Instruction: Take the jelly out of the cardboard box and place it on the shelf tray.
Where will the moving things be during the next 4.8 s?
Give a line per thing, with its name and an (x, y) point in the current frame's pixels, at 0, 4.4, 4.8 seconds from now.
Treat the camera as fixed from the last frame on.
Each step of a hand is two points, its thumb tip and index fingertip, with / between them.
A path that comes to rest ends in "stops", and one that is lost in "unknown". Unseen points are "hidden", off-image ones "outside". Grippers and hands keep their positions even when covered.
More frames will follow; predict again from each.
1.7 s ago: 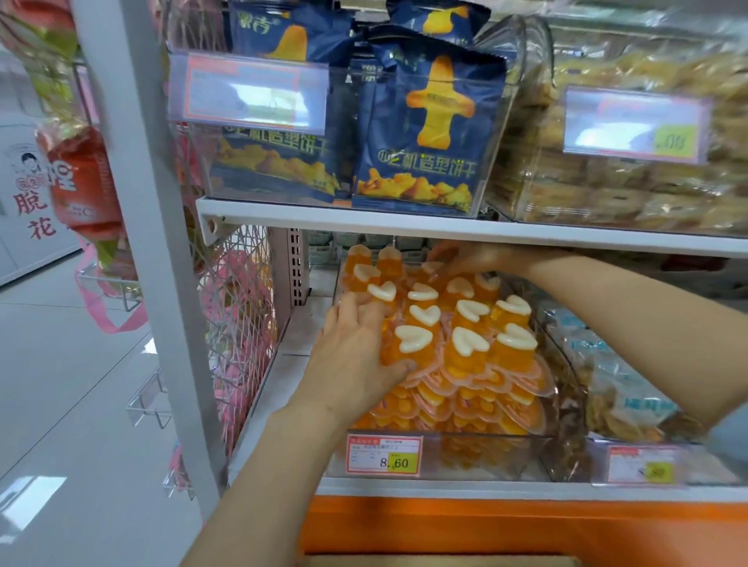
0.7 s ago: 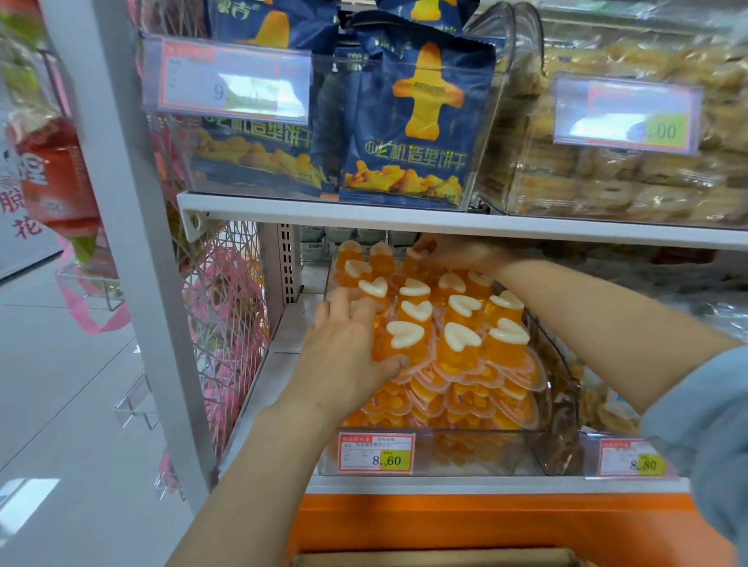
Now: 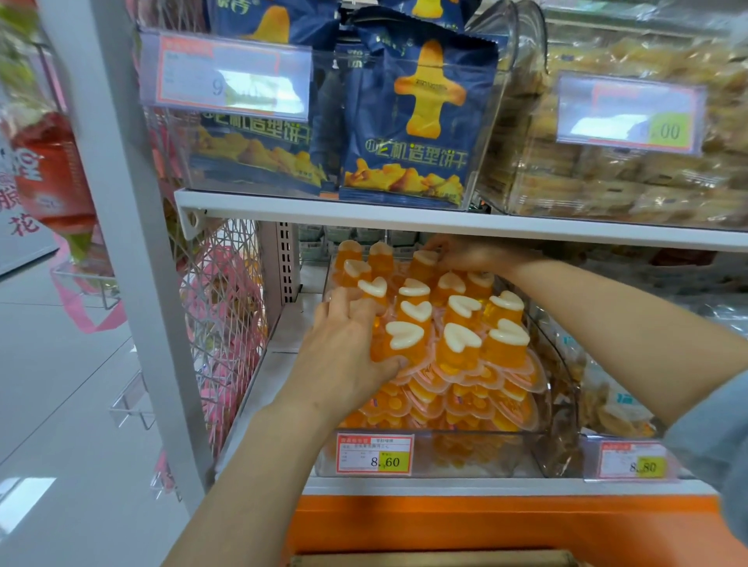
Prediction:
left hand: (410, 349)/(388, 296) (367, 279)/(366, 265) (341, 265)/(350, 250)
right hand: (426, 264)/(422, 251) (391, 278)/(384, 268) (363, 285)/(360, 274)

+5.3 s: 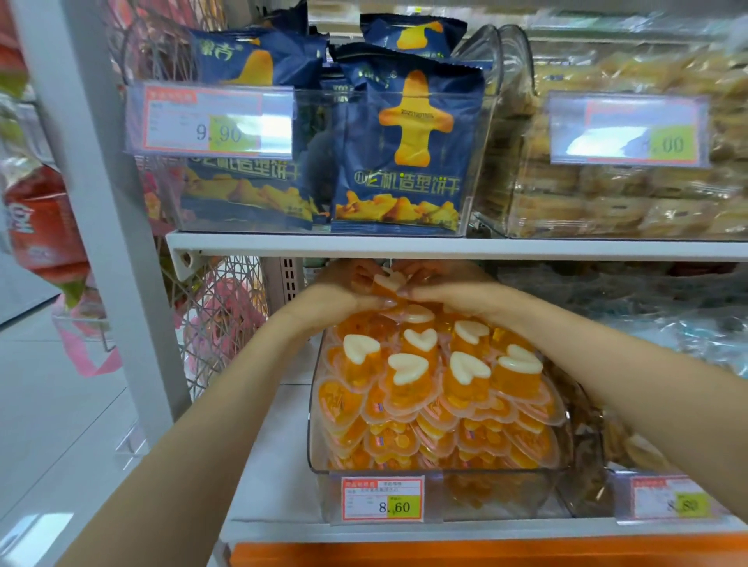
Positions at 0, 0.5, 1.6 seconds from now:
orange jelly cup with white heart: (389, 284) (372, 278) (382, 288)
orange jelly cup with white heart: (415, 316) (420, 313) (422, 293)
right hand: (398, 294)/(392, 278) (409, 315)/(402, 283) (424, 287)/(436, 275)

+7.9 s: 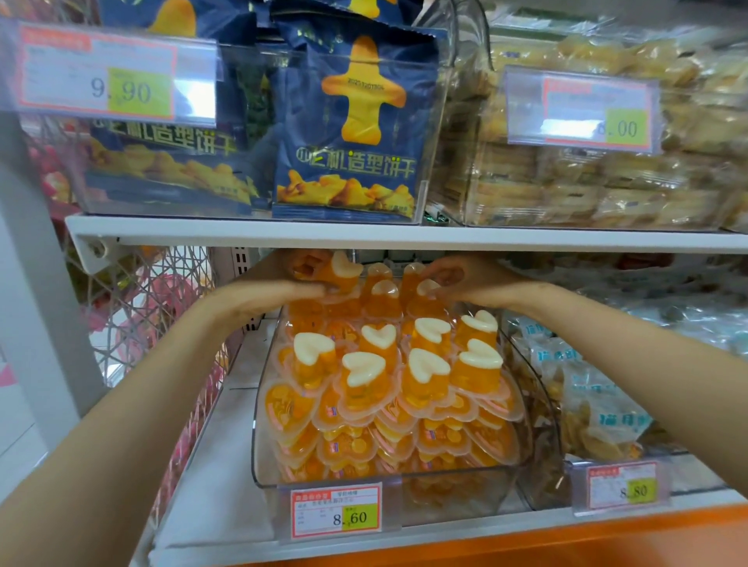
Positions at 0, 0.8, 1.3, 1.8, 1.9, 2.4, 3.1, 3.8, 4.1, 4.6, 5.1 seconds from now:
orange jelly cup with white heart: (313, 353) (313, 353) (313, 353) (313, 353) (313, 353) (313, 353) (317, 351) (306, 351) (300, 356) (304, 362) (292, 368)
orange jelly cup with white heart: (340, 271) (318, 300) (301, 319) (302, 317) (305, 317) (313, 316) stops
orange jelly cup with white heart: (378, 340) (378, 340) (378, 340) (378, 340) (378, 340) (378, 340) (377, 326) (370, 318) stops
orange jelly cup with white heart: (427, 293) (382, 294) stops
left hand: (328, 287)/(331, 260) (310, 316)/(323, 294) (302, 338)/(300, 317) (299, 331)/(298, 306) (298, 331)/(301, 307) (294, 310)/(288, 291) (318, 367)/(302, 326) (303, 369)/(297, 329) (286, 373)/(304, 332) (306, 379)/(311, 334) (309, 392)/(300, 334)
right hand: (422, 291)/(415, 275) (389, 294)/(387, 276) (407, 295)/(405, 275) (437, 315)/(427, 294) (440, 317)/(430, 297) (443, 320)/(432, 299) (363, 338)/(364, 313) (367, 355)/(359, 317) (348, 388)/(350, 344) (346, 369)/(383, 342) (353, 379)/(356, 347)

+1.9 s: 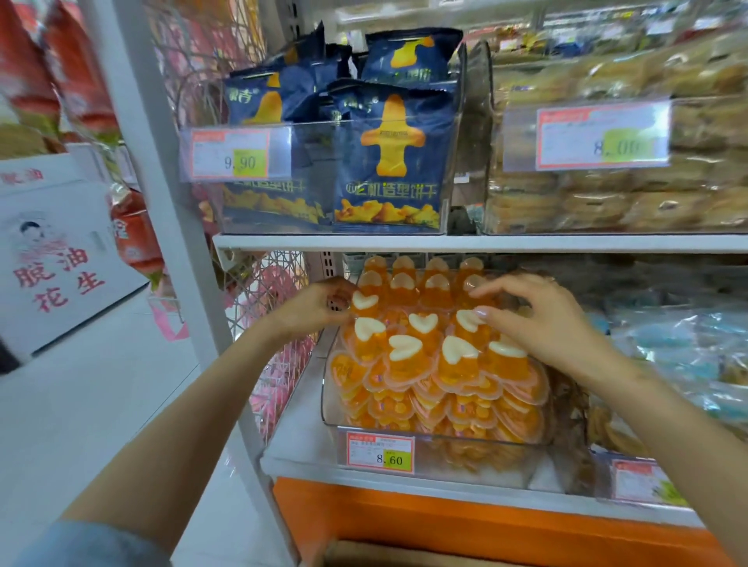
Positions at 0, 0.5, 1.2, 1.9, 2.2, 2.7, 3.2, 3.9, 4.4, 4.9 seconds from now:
orange jelly cup with white heart: (369, 333) (369, 333) (371, 331) (362, 331) (358, 334) (360, 339) (351, 343) (367, 335) stops
orange jelly cup with white heart: (423, 325) (423, 325) (422, 315) (410, 308) stops
left hand: (360, 315)/(363, 296) (356, 298)/(354, 282) (370, 344)/(361, 311) (359, 344)/(357, 313) (347, 346)/(361, 316) (360, 352)/(366, 318) (362, 362)/(359, 317) (383, 352)/(360, 322) (377, 350)/(363, 302) (387, 344)/(380, 291)
right hand: (473, 310)/(465, 292) (474, 313)/(468, 294) (407, 324)/(413, 303) (402, 337)/(402, 306) (387, 361)/(394, 327) (388, 347)/(420, 328) (393, 355)/(398, 330) (395, 359)/(391, 324) (404, 362)/(387, 319) (392, 363)/(396, 325)

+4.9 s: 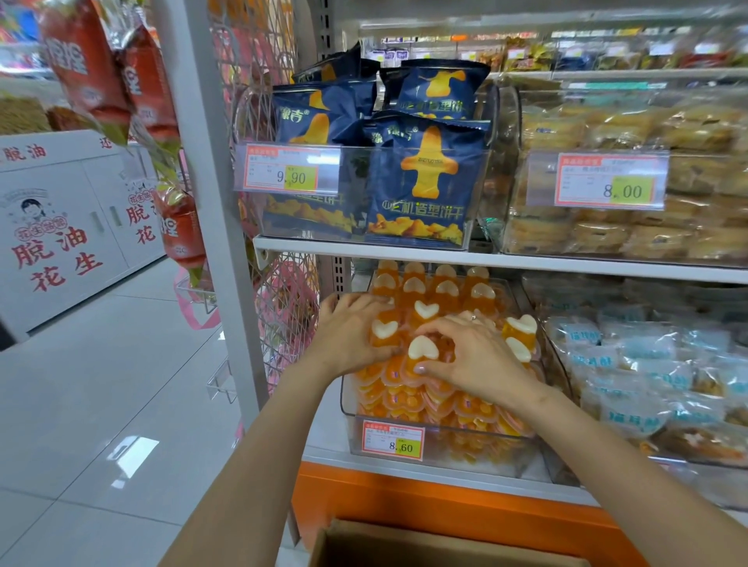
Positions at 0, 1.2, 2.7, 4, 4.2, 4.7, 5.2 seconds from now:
orange jelly cup with white heart: (423, 352) (423, 346) (414, 339) hidden hidden hidden hidden
orange jelly cup with white heart: hidden hidden hidden (477, 325) (475, 319) (469, 319) (450, 315)
left hand: (402, 343)/(396, 294) (378, 345)/(363, 315) (418, 349)/(403, 324) (462, 360)/(460, 326) (463, 362)/(458, 330) stops
right hand: (409, 361)/(412, 327) (406, 361)/(414, 321) (413, 316)/(415, 298) (475, 330)/(453, 306) (463, 321)/(470, 312) (452, 323)/(469, 306) (432, 315)/(447, 305)

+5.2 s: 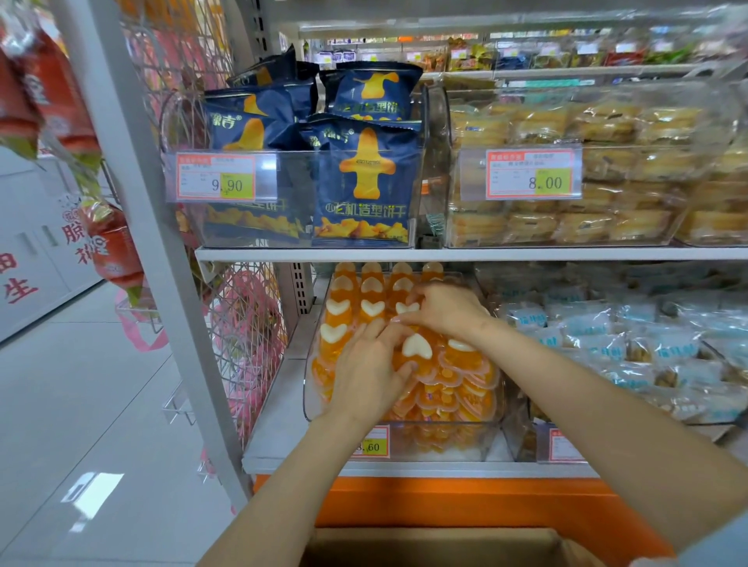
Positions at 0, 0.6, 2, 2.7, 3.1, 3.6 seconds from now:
orange jelly cup with white heart: (417, 350) (417, 348) (426, 338) (438, 343) (430, 341) (416, 338)
orange jelly cup with white heart: (462, 350) (467, 346) (473, 338) (478, 343) (472, 338) (457, 339)
left hand: (418, 355)/(414, 329) (419, 351)/(411, 327) (435, 353)/(404, 331) (424, 350)/(431, 320) (435, 359)/(423, 324) (423, 352)/(408, 323)
right hand: (389, 313)/(404, 301) (472, 362)/(449, 326) (449, 353)/(459, 324) (461, 353)/(458, 318) (457, 350)/(453, 311) (444, 349)/(445, 315)

